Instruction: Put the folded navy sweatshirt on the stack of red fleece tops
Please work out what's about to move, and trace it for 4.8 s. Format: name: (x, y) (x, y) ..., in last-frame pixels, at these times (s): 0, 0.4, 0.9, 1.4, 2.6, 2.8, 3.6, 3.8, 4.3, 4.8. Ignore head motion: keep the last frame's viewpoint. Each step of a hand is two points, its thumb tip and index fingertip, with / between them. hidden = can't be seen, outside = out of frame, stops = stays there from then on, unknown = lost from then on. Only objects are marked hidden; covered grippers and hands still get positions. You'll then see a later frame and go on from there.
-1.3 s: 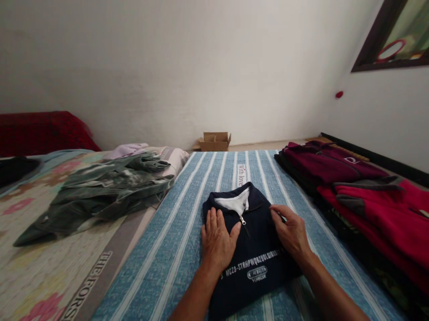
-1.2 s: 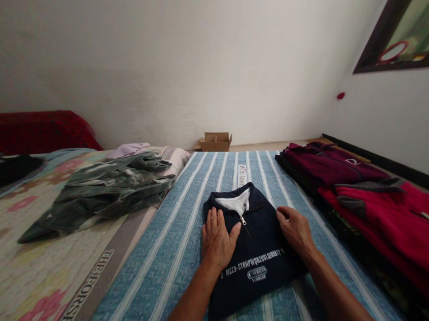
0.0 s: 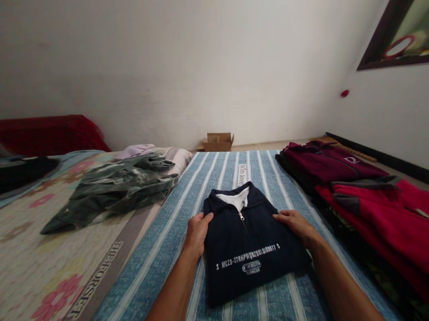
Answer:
folded navy zip-collar sweatshirt: (248, 241) (249, 241) (245, 224) stops
left hand: (216, 214)/(213, 217) (217, 214)/(213, 216) (216, 197)/(213, 195) (217, 211)/(212, 219) (247, 223)/(236, 207) (249, 227)/(238, 208) unknown
right hand: (272, 217)/(275, 221) (271, 217)/(272, 219) (275, 214)/(279, 213) (270, 213)/(269, 211) stops

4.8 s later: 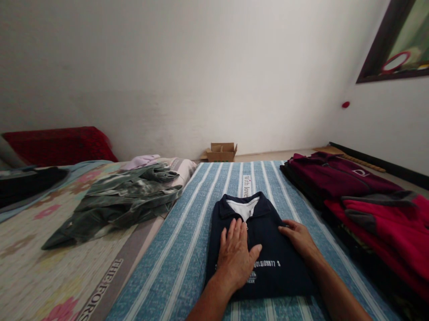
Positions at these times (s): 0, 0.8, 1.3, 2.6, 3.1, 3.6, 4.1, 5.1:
folded navy zip-collar sweatshirt: (253, 244) (253, 244) (253, 244) (253, 244) (253, 244) (249, 237) (247, 231) (303, 155)
right hand: (278, 228)/(276, 224) (277, 227)/(275, 222) (277, 226)/(274, 222) (278, 229)/(278, 225) (276, 232)/(274, 236) (273, 237)/(270, 230) (270, 229)/(266, 218) (318, 130)/(309, 124)

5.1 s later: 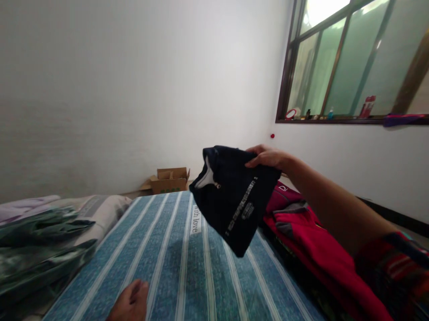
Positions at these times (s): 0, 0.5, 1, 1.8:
folded navy zip-collar sweatshirt: (233, 193) (270, 187) (272, 195) (272, 195)
right hand: (246, 168)/(241, 162) (279, 183)/(280, 180) (265, 196)/(269, 185) (188, 301)/(187, 288)

